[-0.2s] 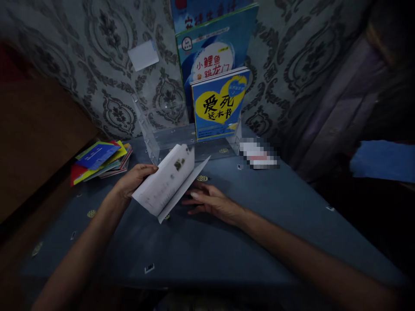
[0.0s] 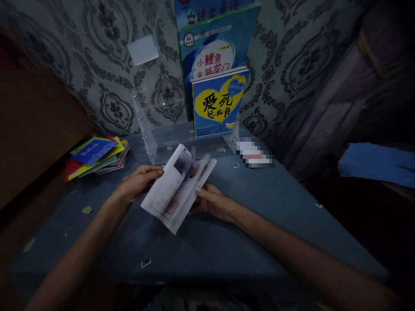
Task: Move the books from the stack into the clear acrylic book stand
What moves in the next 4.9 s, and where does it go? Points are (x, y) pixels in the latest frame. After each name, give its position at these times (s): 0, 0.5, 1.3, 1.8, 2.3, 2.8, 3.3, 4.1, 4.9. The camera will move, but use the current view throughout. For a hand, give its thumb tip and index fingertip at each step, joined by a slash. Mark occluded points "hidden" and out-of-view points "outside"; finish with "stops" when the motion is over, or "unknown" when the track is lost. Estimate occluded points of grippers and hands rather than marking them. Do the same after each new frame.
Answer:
blue book with Earth cover and black back: (180, 188) (187, 196) (193, 179) (207, 165) (214, 113) (216, 115) (217, 129) stops
left hand: (169, 174)/(170, 175) (161, 190)/(168, 176) (176, 175)/(186, 168) (187, 168)/(190, 160) (196, 127)/(197, 117) (199, 129)/(199, 121) (199, 133)/(195, 130) (201, 133)/(197, 128) (200, 125)/(194, 117)
right hand: (194, 188)/(185, 187) (196, 183)/(191, 180) (219, 162)/(211, 159) (221, 161)/(216, 151) (229, 117)/(229, 119) (230, 121)/(231, 123) (234, 124)/(235, 121) (237, 120)/(233, 119) (238, 112)/(236, 108)

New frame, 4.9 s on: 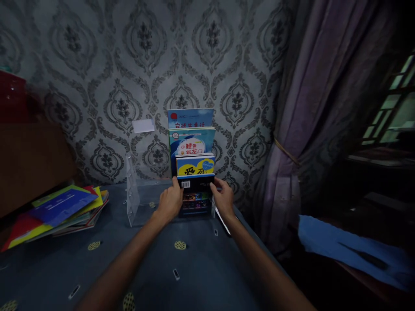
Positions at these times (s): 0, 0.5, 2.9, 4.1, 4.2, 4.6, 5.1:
thin dark blue booklet: (65, 206) (65, 206) (65, 206) (146, 303) (147, 304) (147, 310) (148, 308)
left hand: (181, 189)/(176, 180) (180, 188)/(177, 183) (118, 228)/(117, 216) outside outside outside outside/(139, 307)
right hand: (211, 182)/(210, 177) (211, 180)/(209, 176) (145, 247)/(145, 248) outside/(105, 305) outside/(106, 300) (155, 272)/(150, 254) (154, 273)/(152, 255)

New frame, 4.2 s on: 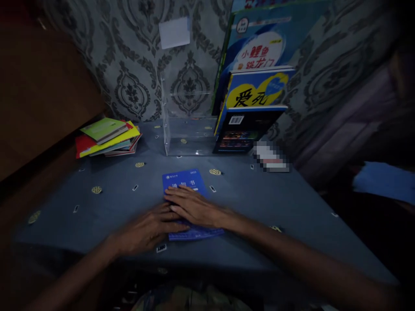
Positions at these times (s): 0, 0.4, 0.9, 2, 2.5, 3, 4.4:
thin dark blue booklet: (191, 204) (191, 207) (190, 206) (189, 208) (194, 211) (216, 209) (250, 123)
left hand: (171, 232)/(194, 229) (173, 259)/(189, 226) (182, 226)/(189, 204) (179, 247)/(189, 226) unknown
right hand: (173, 206)/(164, 196) (198, 187)/(191, 176) (198, 187)/(192, 177) (218, 270)/(205, 219) (216, 260)/(204, 243) (237, 218)/(221, 207) (272, 122)/(265, 125)

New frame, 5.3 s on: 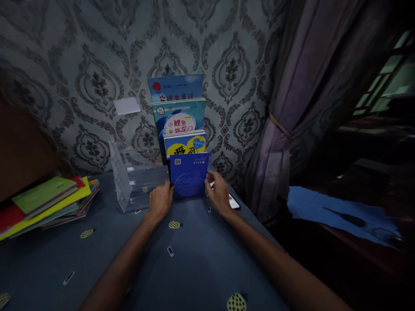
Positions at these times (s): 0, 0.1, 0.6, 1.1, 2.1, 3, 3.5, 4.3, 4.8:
lime green book: (45, 195) (45, 195) (45, 195) (45, 195) (45, 195) (44, 192) (51, 190) (46, 197) (71, 260)
left hand: (172, 187)/(171, 188) (172, 187)/(170, 188) (172, 186)/(169, 186) (171, 186)/(169, 187) (140, 197)/(140, 194) (48, 199)/(43, 198) (48, 204)/(45, 199) (41, 216)/(48, 210) outside/(58, 290)
right hand: (207, 181)/(205, 173) (207, 180)/(204, 173) (206, 182)/(202, 173) (207, 182)/(203, 173) outside/(89, 304) unknown

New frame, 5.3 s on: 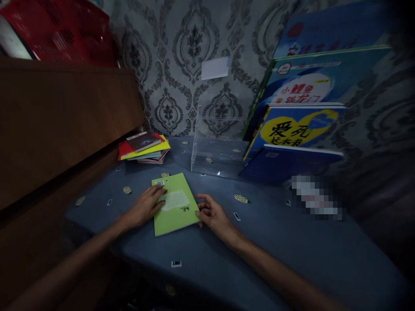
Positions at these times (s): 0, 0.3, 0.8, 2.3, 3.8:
lime green book: (174, 203) (197, 204) (218, 203) (225, 204) (243, 223)
left hand: (163, 200)/(168, 192) (177, 199)/(177, 194) (192, 191)/(193, 185) (190, 195)/(195, 191) (232, 196)/(240, 196)
right hand: (195, 212)/(194, 198) (221, 205)/(218, 198) (239, 194)/(235, 190) (234, 206)/(229, 193) (234, 282)/(221, 272)

